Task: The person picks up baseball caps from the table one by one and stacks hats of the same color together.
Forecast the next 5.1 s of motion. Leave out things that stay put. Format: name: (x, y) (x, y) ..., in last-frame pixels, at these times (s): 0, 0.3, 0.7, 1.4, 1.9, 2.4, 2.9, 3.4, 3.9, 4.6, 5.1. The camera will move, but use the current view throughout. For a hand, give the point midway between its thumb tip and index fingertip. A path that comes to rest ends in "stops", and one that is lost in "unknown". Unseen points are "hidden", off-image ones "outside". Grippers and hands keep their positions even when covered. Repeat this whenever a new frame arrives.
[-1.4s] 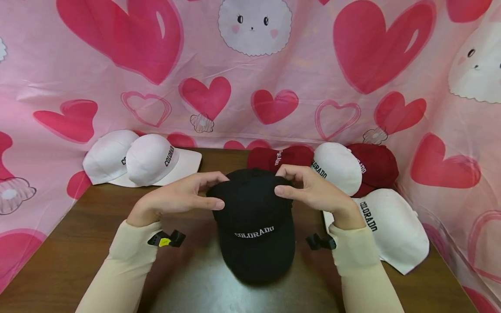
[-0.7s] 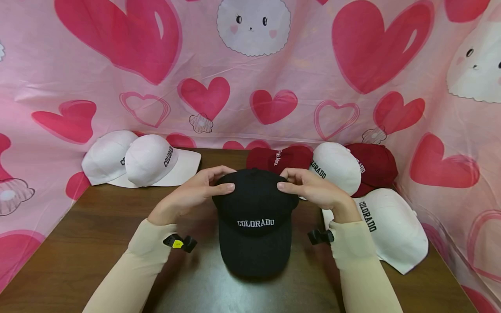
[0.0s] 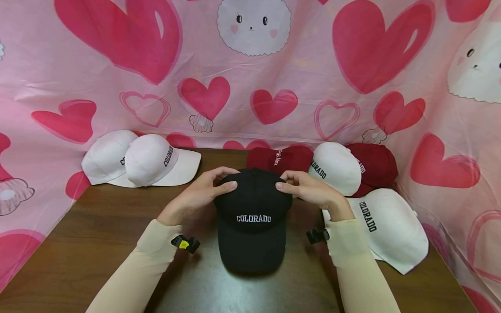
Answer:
left hand: (237, 180) (236, 179) (237, 182) (236, 182) (232, 180) (232, 180) (229, 180) (220, 172) (187, 150) (145, 143) (133, 148)
right hand: (280, 189) (279, 189) (279, 190) (280, 189) (275, 186) (273, 184) (275, 183) (279, 177) (276, 173) (266, 174) (252, 183)

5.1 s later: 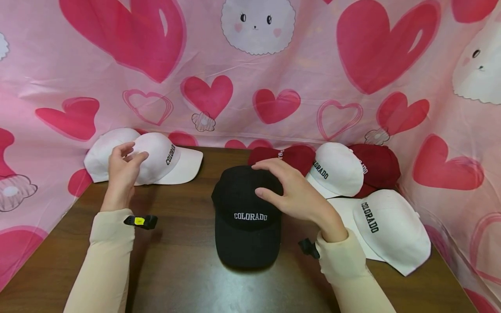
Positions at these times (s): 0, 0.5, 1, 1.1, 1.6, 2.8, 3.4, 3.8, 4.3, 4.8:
white COLORADO baseball cap: (163, 160) (163, 160) (161, 160) (161, 160) (163, 161) (167, 152) (168, 161) (169, 172) (164, 182) (164, 192)
left hand: (136, 146) (129, 151) (135, 155) (136, 155) (143, 152) (136, 135) (137, 137) (138, 141) (135, 148) (136, 159)
right hand: (254, 182) (248, 185) (247, 186) (247, 186) (247, 186) (250, 177) (224, 155) (197, 143) (189, 157) (186, 165)

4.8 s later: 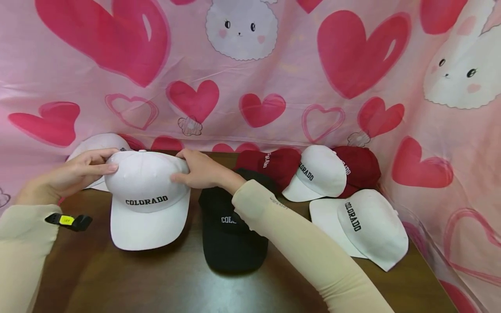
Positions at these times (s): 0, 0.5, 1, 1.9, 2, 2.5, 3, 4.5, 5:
white COLORADO baseball cap: (149, 197) (152, 206) (156, 209) stops
left hand: (120, 164) (126, 174) (132, 176) (124, 169) (121, 165) (103, 154) (80, 153) unknown
right hand: (172, 169) (172, 179) (172, 182) (172, 180) (175, 177) (204, 163) (221, 169) (221, 178) (222, 177)

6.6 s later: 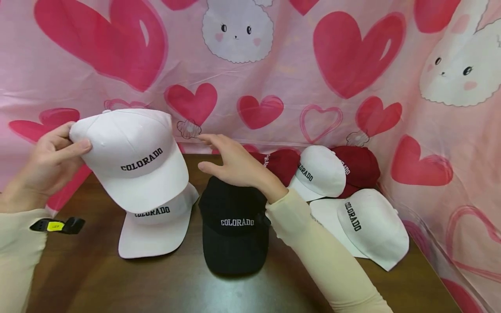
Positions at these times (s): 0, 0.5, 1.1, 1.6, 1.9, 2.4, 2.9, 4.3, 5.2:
white COLORADO baseball cap: (134, 156) (144, 180) (147, 197) (148, 204) (149, 210) (151, 213) (151, 213) (136, 200) (136, 200)
left hand: (87, 136) (105, 153) (111, 169) (117, 172) (121, 178) (130, 181) (133, 179) (130, 167) (198, 181)
right hand: (197, 153) (173, 149) (169, 172) (167, 178) (167, 183) (170, 187) (172, 187) (248, 164) (388, 197)

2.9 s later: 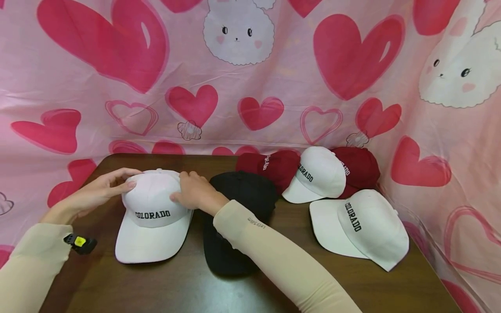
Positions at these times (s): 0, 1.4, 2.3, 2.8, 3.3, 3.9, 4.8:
white COLORADO baseball cap: (154, 214) (142, 200) stops
white COLORADO baseball cap: (363, 227) (363, 227) (363, 227) (360, 227) (355, 225) (346, 207) (305, 205)
left hand: (134, 180) (132, 169) (199, 182) (220, 188) (230, 190) (229, 182) (227, 173)
right hand: (173, 188) (249, 165) (388, 198) (395, 217) (392, 217) (371, 190) (336, 179)

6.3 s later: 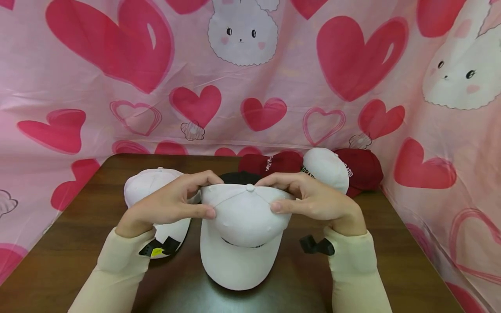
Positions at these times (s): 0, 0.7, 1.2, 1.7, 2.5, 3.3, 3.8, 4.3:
white COLORADO baseball cap: (243, 231) (197, 217) (163, 217) (147, 212) (151, 214) stops
left hand: (218, 204) (162, 178) (127, 176) (115, 174) (129, 178) stops
right hand: (263, 201) (228, 187) (192, 184) (174, 180) (176, 184) (178, 185) (179, 185) (182, 180)

